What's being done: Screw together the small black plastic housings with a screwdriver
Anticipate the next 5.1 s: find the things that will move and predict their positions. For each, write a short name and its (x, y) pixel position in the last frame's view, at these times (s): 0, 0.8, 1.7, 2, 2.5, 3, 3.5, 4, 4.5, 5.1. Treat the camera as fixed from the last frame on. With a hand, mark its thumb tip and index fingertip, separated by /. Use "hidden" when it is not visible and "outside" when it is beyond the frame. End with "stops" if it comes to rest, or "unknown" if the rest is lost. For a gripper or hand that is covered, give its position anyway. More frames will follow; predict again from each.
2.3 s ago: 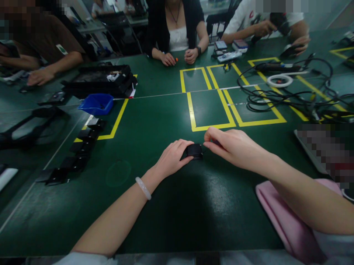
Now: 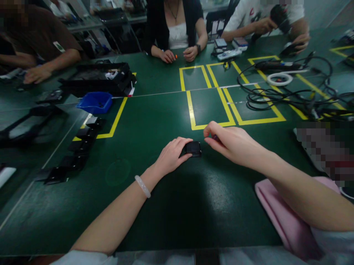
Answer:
right hand: (207, 140)/(207, 137) (209, 140)/(207, 137) (206, 141)/(208, 141) (206, 143)/(208, 142) (207, 141)/(209, 141) (208, 143)/(207, 140) (208, 143)/(211, 143) stops

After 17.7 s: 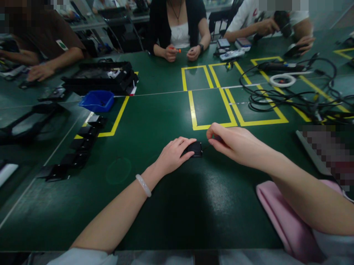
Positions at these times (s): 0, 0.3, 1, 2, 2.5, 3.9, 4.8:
right hand: (212, 141)/(210, 140) (208, 142)/(212, 143) (210, 143)/(210, 141) (207, 142)/(210, 142) (207, 142)/(211, 142) (204, 144)/(208, 145) (207, 142)/(210, 142)

